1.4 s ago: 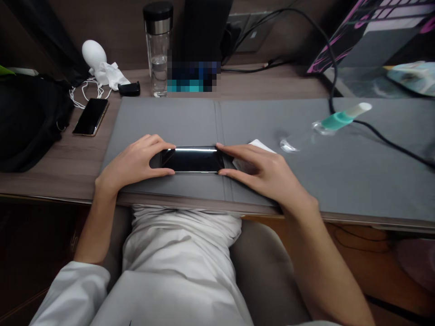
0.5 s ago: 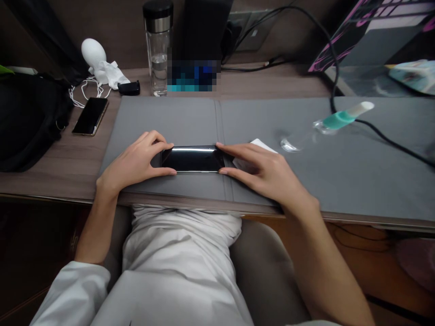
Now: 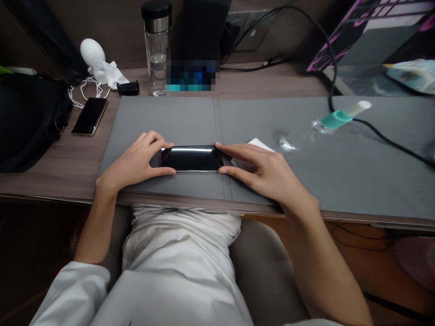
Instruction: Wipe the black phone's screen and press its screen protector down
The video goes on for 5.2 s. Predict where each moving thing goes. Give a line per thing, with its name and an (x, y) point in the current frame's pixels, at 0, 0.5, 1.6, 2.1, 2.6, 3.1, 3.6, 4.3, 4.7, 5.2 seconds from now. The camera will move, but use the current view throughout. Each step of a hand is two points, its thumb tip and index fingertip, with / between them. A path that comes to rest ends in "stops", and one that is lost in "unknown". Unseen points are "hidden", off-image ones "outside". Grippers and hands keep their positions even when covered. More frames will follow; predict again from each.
white wiping cloth: (255, 149) (255, 149) (255, 149) (255, 149) (255, 149) (255, 149) (255, 149) (255, 149) (253, 161) (233, 160)
clear screen protector: (192, 158) (192, 158) (184, 161) (181, 158) (183, 155) (186, 159) (191, 158) stops
right hand: (219, 167)/(213, 146) (220, 167)/(215, 145) (202, 173)/(190, 151) (173, 172)/(164, 161) (170, 168)/(163, 161) (199, 164)/(188, 158) (226, 156)/(211, 155) (241, 158)/(225, 152) (246, 165)/(247, 162) (237, 155)/(226, 149)

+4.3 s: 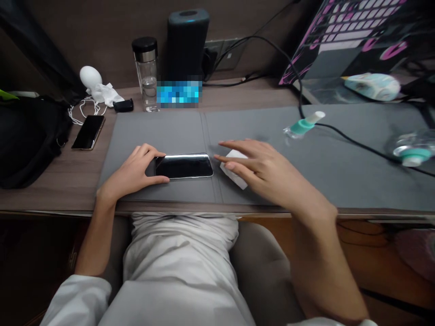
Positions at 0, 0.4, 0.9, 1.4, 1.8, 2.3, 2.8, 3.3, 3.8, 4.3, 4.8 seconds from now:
white wiping cloth: (235, 168) (236, 167) (215, 168) (191, 170) (192, 168) (192, 165) (190, 167) (185, 169) (181, 177) (177, 176) (171, 171)
black phone: (184, 167) (184, 167) (185, 167) (182, 167) (183, 167) (182, 167) (182, 167) (178, 167) (178, 167) stops
right hand: (226, 165)/(214, 159) (234, 170)/(236, 168) (224, 162)/(214, 157) (191, 183)/(189, 158) (200, 181)/(192, 161) (197, 177)/(191, 157) (182, 184)/(187, 155) (178, 188)/(182, 160) (171, 197)/(178, 165) (170, 193)/(176, 164) (165, 188)/(172, 161)

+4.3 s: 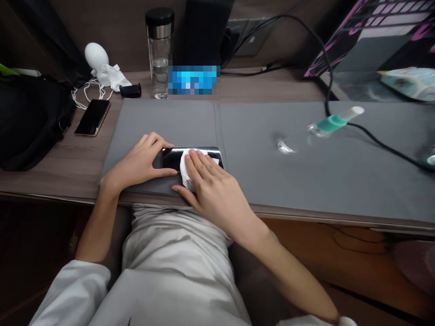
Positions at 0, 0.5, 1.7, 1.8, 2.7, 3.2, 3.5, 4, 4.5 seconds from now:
white wiping cloth: (188, 168) (183, 163) (167, 160) (165, 162) (178, 174) (205, 168) (204, 159) (204, 165) (202, 166)
black phone: (184, 159) (181, 159) (198, 158) (198, 158) (193, 158) (190, 160) stops
left hand: (176, 172)/(173, 152) (174, 172)/(173, 152) (167, 172)/(175, 136) (167, 170)/(176, 136) (175, 180)/(181, 134) (178, 173)/(178, 149) stops
right hand: (175, 186)/(183, 156) (170, 180)/(179, 152) (154, 177)/(159, 153) (153, 180)/(158, 155) (170, 196)/(172, 166) (201, 183)/(196, 160) (199, 172)/(197, 151) (196, 180)/(200, 154) (192, 182)/(196, 153)

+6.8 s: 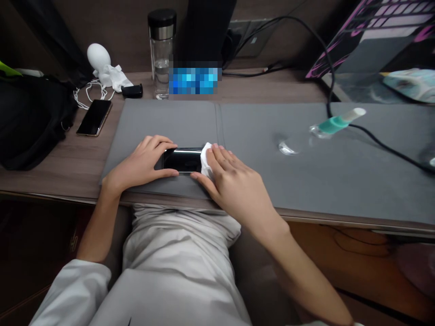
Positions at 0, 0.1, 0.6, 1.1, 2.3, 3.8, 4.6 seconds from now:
white wiping cloth: (207, 160) (207, 163) (207, 161) (206, 167) (205, 172) (195, 164) (185, 176)
left hand: (179, 174)/(179, 150) (179, 174)/(179, 150) (180, 173)/(179, 150) (179, 173)/(179, 149) (179, 174)/(179, 150) (179, 173)/(178, 150) (181, 163)/(181, 149)
right hand: (194, 175)/(207, 151) (194, 178)/(209, 154) (195, 175)/(205, 151) (194, 182)/(206, 157) (191, 189)/(202, 159) (182, 182)/(191, 155) (172, 193)/(176, 166)

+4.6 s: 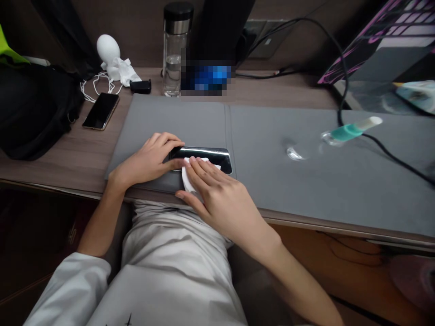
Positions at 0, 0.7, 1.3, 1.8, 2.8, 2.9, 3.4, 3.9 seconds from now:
white wiping cloth: (190, 175) (172, 166) (180, 174) (275, 160) (286, 154) stops
left hand: (189, 162)/(187, 147) (175, 140)/(184, 127) (176, 140)/(184, 132) (181, 166)/(186, 152) (177, 165)/(183, 155) stops
right hand: (177, 191)/(183, 164) (155, 182)/(169, 153) (189, 185)/(175, 171) (261, 160)/(257, 135) (231, 169)/(221, 153) (230, 169)/(221, 153) (229, 169)/(223, 154) (230, 169)/(218, 158)

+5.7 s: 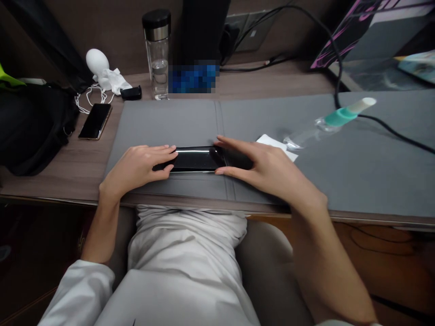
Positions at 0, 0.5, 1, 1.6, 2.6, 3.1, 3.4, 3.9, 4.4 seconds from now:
left hand: (168, 165)/(179, 157) (173, 168)/(178, 158) (173, 172)/(174, 145) (172, 173)/(173, 147) (171, 173)/(171, 150) (172, 173)/(171, 152) (172, 173)/(171, 151) (158, 171)/(166, 163) (163, 176)/(166, 163)
right hand: (216, 168)/(211, 137) (215, 168)/(212, 141) (216, 168)/(212, 141) (217, 169)/(213, 140) (217, 171)/(211, 145) (216, 171)/(208, 152) stops

